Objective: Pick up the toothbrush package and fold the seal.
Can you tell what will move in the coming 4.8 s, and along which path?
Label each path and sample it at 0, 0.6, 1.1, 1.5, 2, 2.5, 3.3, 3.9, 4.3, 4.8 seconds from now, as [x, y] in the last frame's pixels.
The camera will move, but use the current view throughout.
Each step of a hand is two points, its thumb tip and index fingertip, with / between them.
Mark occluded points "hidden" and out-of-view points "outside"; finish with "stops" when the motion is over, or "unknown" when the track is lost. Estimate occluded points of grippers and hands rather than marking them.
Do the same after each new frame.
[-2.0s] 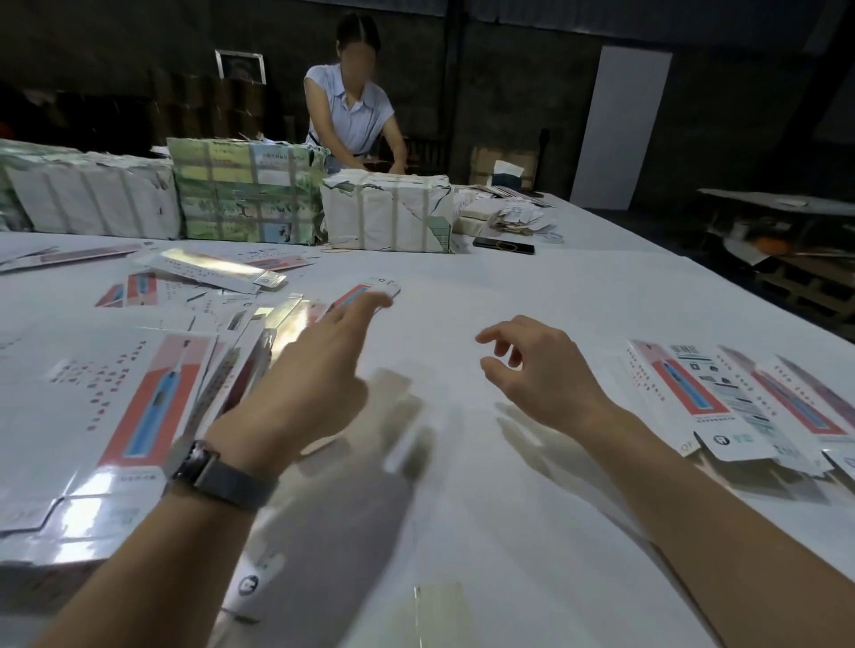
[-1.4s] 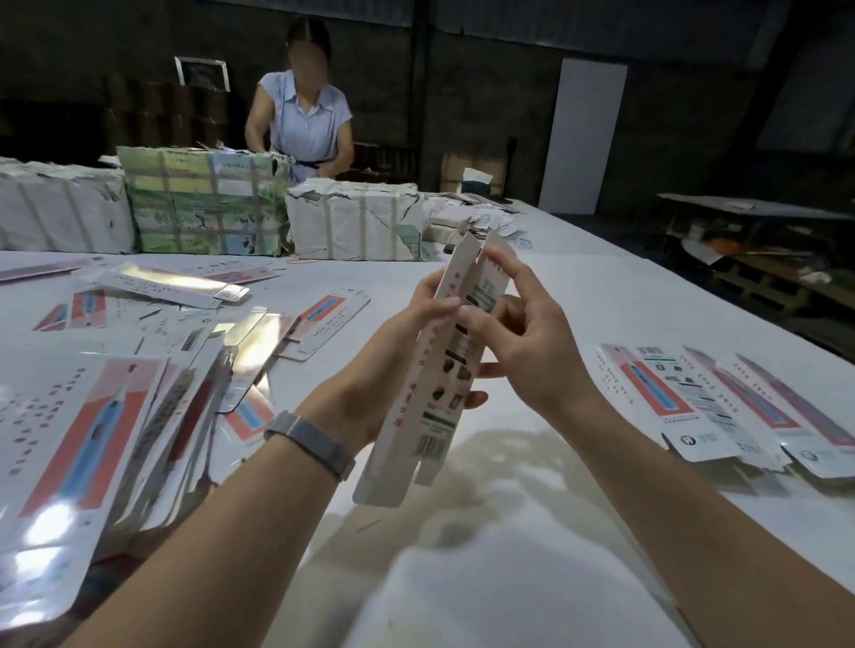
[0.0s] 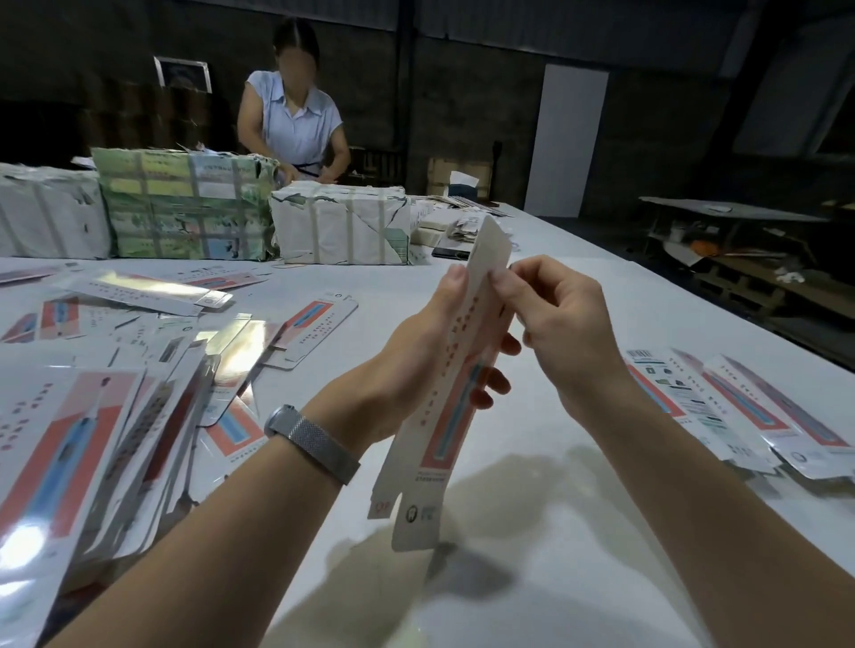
white and red toothbrush package: [450, 387] [468, 396] [488, 396] [497, 392] [501, 409] [492, 431] [473, 437] [467, 432] [494, 402] [540, 395]
left hand: [463, 266]/[521, 333] [464, 266]/[485, 305] [511, 296]/[478, 283] [499, 286]/[467, 256] [482, 277]/[481, 268] [481, 290]/[474, 264] [503, 310]/[496, 261] [477, 290]/[479, 277] [476, 277]/[460, 261] [462, 288]/[465, 259]
right hand: [495, 265]/[493, 291] [504, 252]/[507, 254] [495, 275]/[499, 236] [524, 262]/[516, 206] [510, 275]/[488, 270] [509, 267]/[495, 282] [506, 285]/[489, 281] [513, 265]/[474, 278] [490, 269]/[483, 243] [473, 327]/[494, 267]

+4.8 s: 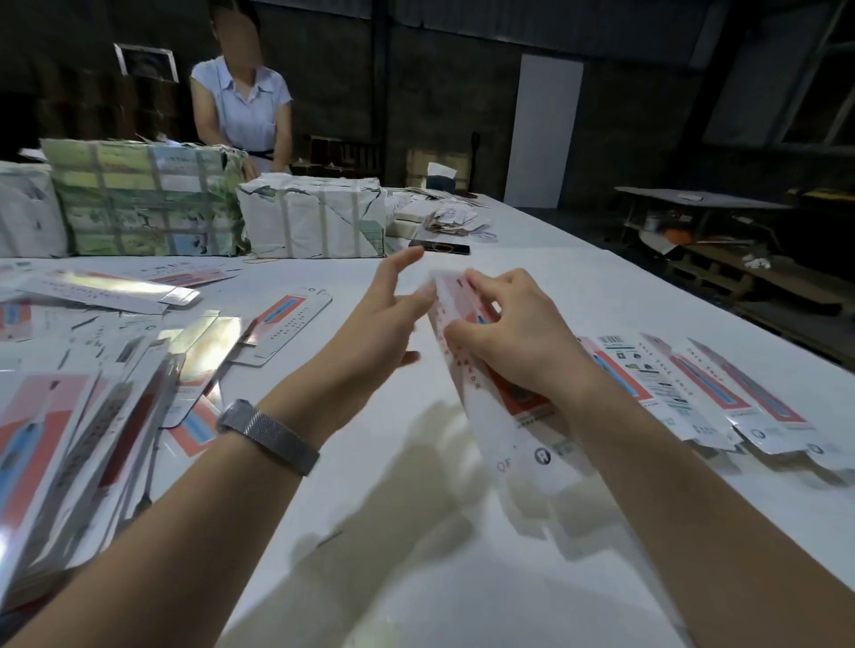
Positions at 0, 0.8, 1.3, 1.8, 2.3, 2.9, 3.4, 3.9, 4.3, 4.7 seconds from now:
white and red toothbrush package: [505, 381] [604, 384] stops
white and red toothbrush package: hidden hidden [191, 414] [389, 368] [387, 381] [406, 373] [407, 387] [405, 396] [421, 397] [430, 366]
left hand: [430, 277]/[433, 247] [169, 399]/[187, 339] [274, 364]/[277, 365] [407, 277]/[427, 271] [412, 274]/[452, 295] [428, 292]/[442, 267] [416, 264]/[474, 299] [423, 275]/[449, 302] [494, 321]/[445, 266] [459, 326]/[453, 212]
right hand: [443, 316]/[465, 256] [468, 346]/[462, 327] [410, 360]/[400, 345] [423, 298]/[439, 232] [449, 264]/[433, 234] [434, 283]/[436, 243] [429, 274]/[435, 246] [444, 272]/[439, 291] [458, 252]/[458, 284] [466, 236]/[468, 267]

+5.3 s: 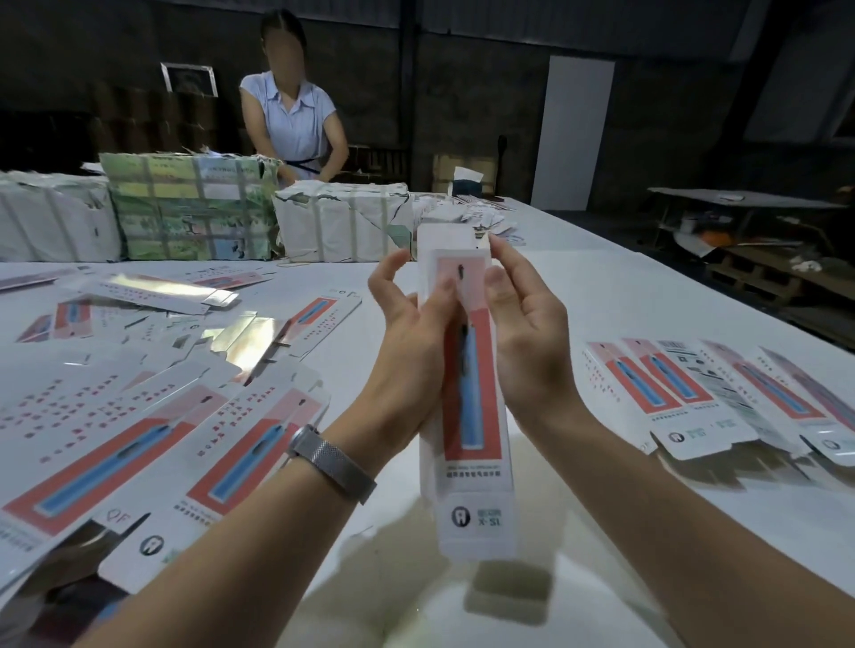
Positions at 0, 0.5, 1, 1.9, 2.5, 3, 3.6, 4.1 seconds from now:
white and red toothbrush package: [468, 390] [477, 384] [473, 403] [477, 424] [462, 420] [454, 371] [625, 404] [620, 385]
white and red toothbrush package: hidden hidden hidden hidden hidden hidden [264, 414] [233, 464]
left hand: [456, 274]/[426, 246] [459, 259]/[453, 234] [459, 268]/[464, 248] [494, 296]/[487, 239] [478, 286]/[478, 265] [419, 269]/[403, 250] [421, 338]/[431, 325] [305, 439]/[294, 398]
right hand: [488, 259]/[484, 225] [492, 255]/[494, 217] [495, 262]/[482, 248] [501, 267]/[486, 271] [511, 248]/[473, 264] [423, 328]/[427, 263] [584, 360]/[586, 354] [421, 369]/[436, 386]

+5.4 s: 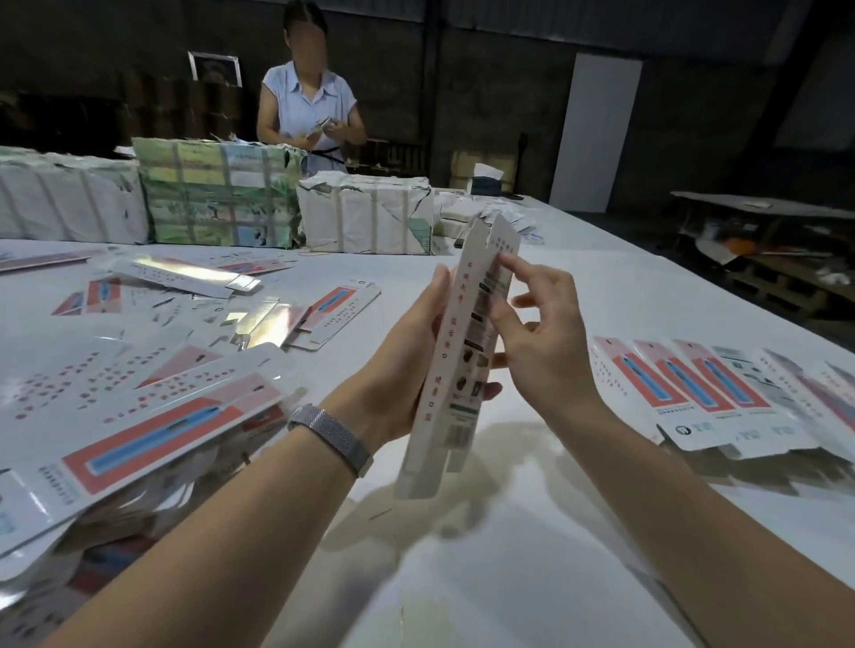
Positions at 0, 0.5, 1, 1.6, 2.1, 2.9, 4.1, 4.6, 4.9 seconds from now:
white and red toothbrush package: [458, 358] [464, 373] [464, 379] [472, 392] [492, 381] [496, 387] [495, 419] [487, 414] [480, 411]
left hand: [457, 270]/[509, 285] [489, 313]/[483, 273] [464, 272]/[528, 311] [479, 276]/[530, 334] [523, 313]/[481, 269] [501, 291]/[499, 233] [503, 288]/[505, 241] [506, 290]/[511, 251] [490, 281]/[498, 265]
right hand: [495, 286]/[498, 248] [518, 270]/[509, 231] [504, 261]/[507, 267] [525, 251]/[505, 281] [536, 250]/[508, 225] [518, 260]/[510, 224] [515, 268]/[503, 268] [532, 264]/[513, 271] [536, 245]/[499, 262]

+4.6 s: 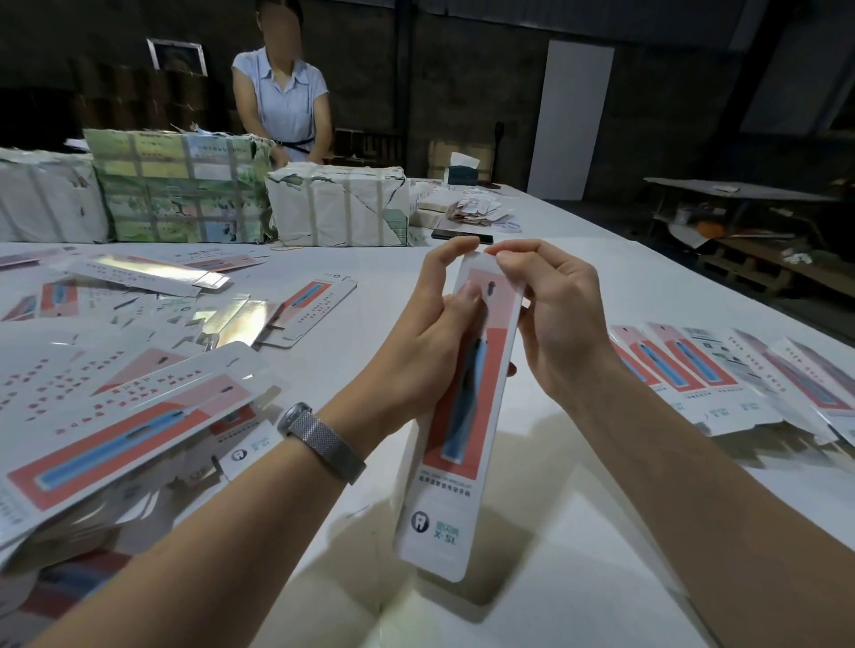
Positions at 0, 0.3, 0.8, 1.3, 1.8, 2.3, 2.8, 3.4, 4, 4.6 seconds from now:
white and red toothbrush package: [458, 405] [450, 402] [453, 360] [583, 383] [602, 365] stops
white and red toothbrush package: hidden hidden hidden [106, 451] [106, 451] [106, 467] [277, 404] [424, 287] [415, 281] [456, 354]
white and red toothbrush package: hidden hidden hidden hidden hidden hidden [317, 426] [504, 456] stops
left hand: [476, 278]/[480, 239] [460, 270]/[468, 253] [425, 256]/[408, 235] [441, 306]/[453, 285] [325, 404]/[347, 347] [290, 390]/[293, 379] [340, 330]/[381, 296] [404, 221]/[406, 222] [371, 194]/[376, 182] [431, 238]/[468, 233]
right hand: [502, 251]/[484, 258] [505, 232]/[468, 250] [425, 304]/[429, 247] [545, 355]/[560, 350] [475, 329]/[471, 316] [425, 348]/[411, 344] [431, 340]/[415, 332] [459, 266]/[462, 226] [456, 252]/[471, 192] [472, 253]/[499, 202]

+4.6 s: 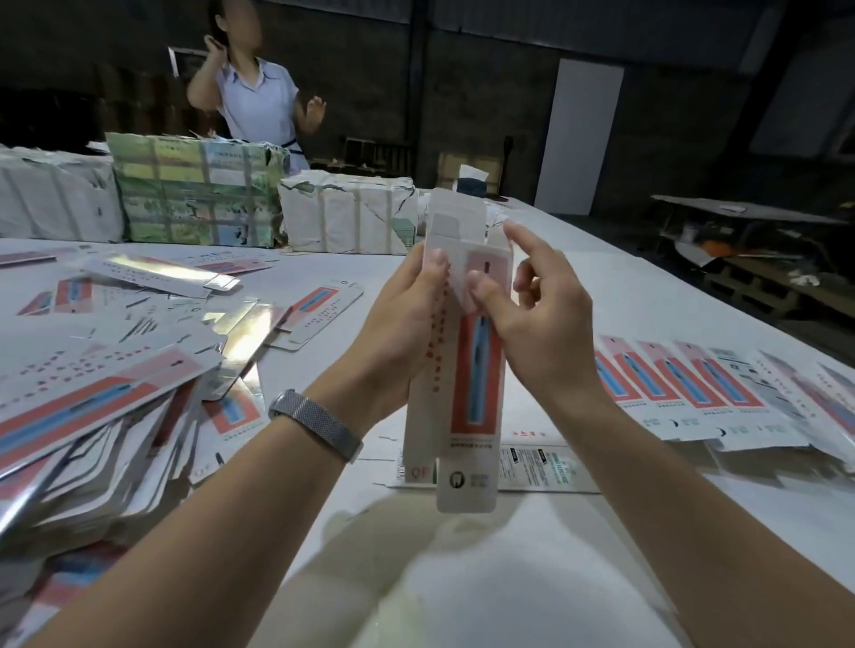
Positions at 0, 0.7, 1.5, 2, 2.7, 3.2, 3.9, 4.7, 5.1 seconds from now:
white and red toothbrush package: [462, 358] [442, 374] [447, 379] [444, 376] [471, 371] [477, 368] [472, 412] [452, 423] [444, 416]
left hand: [440, 247]/[476, 243] [440, 257]/[504, 295] [459, 268]/[520, 328] [519, 328]/[500, 296] [467, 268]/[444, 234] [467, 265]/[461, 231] [472, 291]/[465, 256] [478, 299]/[480, 269] [455, 281]/[458, 269]
right hand: [479, 263]/[507, 215] [468, 272]/[473, 256] [497, 264]/[494, 293] [490, 244]/[487, 270] [499, 255]/[500, 208] [509, 264]/[500, 215] [506, 264]/[488, 280] [497, 274]/[487, 289] [496, 259]/[471, 269]

